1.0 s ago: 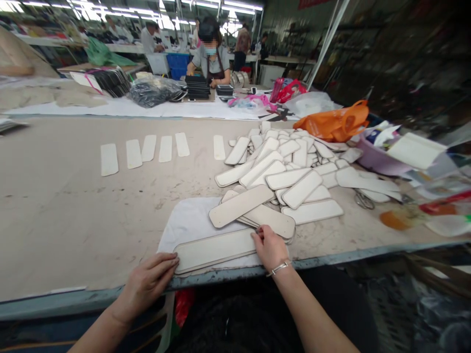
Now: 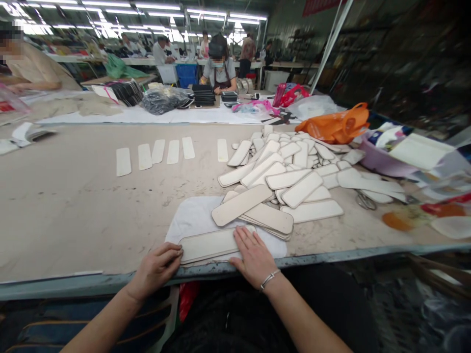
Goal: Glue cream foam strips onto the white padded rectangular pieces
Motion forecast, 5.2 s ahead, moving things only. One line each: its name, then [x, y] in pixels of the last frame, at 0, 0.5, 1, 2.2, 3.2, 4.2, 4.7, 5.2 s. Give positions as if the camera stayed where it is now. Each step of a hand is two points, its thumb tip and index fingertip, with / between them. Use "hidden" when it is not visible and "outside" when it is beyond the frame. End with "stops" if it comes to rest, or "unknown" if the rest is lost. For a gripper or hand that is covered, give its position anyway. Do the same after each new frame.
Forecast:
white padded piece with foam strip attached: [216, 245] [345, 181] stops
dark-edged padded rectangular piece: [241, 204] [241, 204] [241, 204] [241, 204] [237, 210] [216, 234] stops
left hand: [179, 259]/[183, 256] [187, 256]/[191, 242] [207, 270]/[208, 241] [193, 267]/[198, 245] [216, 213]/[217, 212] [214, 171]/[214, 173] [226, 161]/[224, 164] [220, 156]/[218, 157]
right hand: [230, 259]/[234, 232] [240, 253]/[246, 228] [240, 253]/[245, 229] [251, 249]/[255, 233] [269, 231]/[263, 219] [245, 242]/[239, 239] unknown

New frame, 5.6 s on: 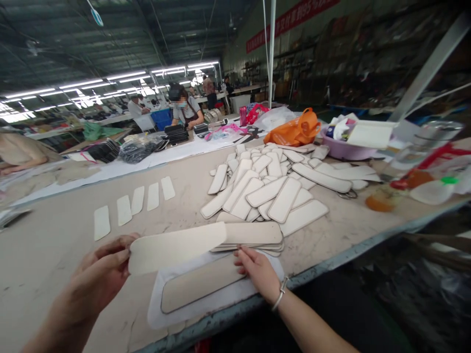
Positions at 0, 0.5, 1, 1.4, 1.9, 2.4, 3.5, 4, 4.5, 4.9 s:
dark-edged padded rectangular piece: [205, 280] [202, 296] [202, 296] [202, 296] [204, 284] stops
cream foam strip: [178, 247] [179, 315] [198, 288] [200, 280] [202, 281] stops
left hand: [130, 254]/[134, 244] [120, 333]/[127, 324] [159, 299]/[152, 313] [168, 285]/[163, 298] [165, 291]/[163, 299] [161, 301]/[154, 291] [162, 317]/[169, 309] [163, 317]/[170, 309] [162, 317]/[169, 307] [156, 302]/[156, 293]
right hand: [239, 252]/[233, 250] [242, 274]/[239, 280] [243, 267]/[246, 263] [242, 265]/[246, 264] [240, 266]/[247, 267] stops

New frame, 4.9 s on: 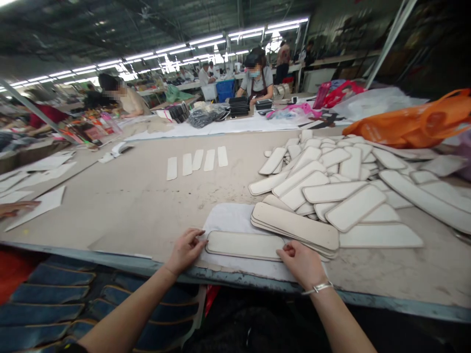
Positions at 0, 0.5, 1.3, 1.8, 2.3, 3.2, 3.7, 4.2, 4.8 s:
dark-edged padded rectangular piece: [244, 246] [244, 245] [243, 245] [244, 245] [244, 245] [244, 249] [249, 245] [261, 239] [262, 240]
cream foam strip: [244, 245] [244, 243] [243, 243] [244, 244] [244, 244] [244, 248] [249, 243] [261, 238] [262, 239]
left hand: [204, 240]/[205, 233] [209, 238]/[209, 236] [209, 237]/[209, 235] [209, 238]/[209, 236] [198, 231]/[198, 223] [214, 247]/[217, 244] [217, 240]/[217, 235] [219, 227]/[222, 225] [219, 229]/[223, 227]
right hand: [281, 249]/[283, 252] [282, 250]/[284, 252] [286, 249]/[286, 252] [228, 271]/[235, 240] [260, 263]/[271, 239] [272, 256]/[275, 241] [287, 256]/[282, 246] [302, 251]/[292, 250] [302, 248]/[295, 249]

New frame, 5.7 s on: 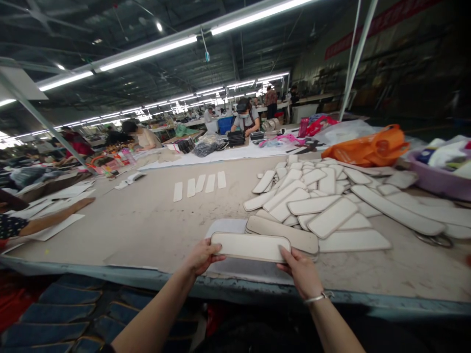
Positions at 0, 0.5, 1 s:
dark-edged padded rectangular piece: [250, 247] [248, 263] [245, 263]
cream foam strip: [250, 246] [248, 262] [245, 262]
left hand: [225, 246]/[225, 240] [222, 273]/[227, 264] [222, 273]/[224, 270]
right hand: [282, 249]/[277, 248] [274, 261]/[277, 268] [274, 261]/[277, 269]

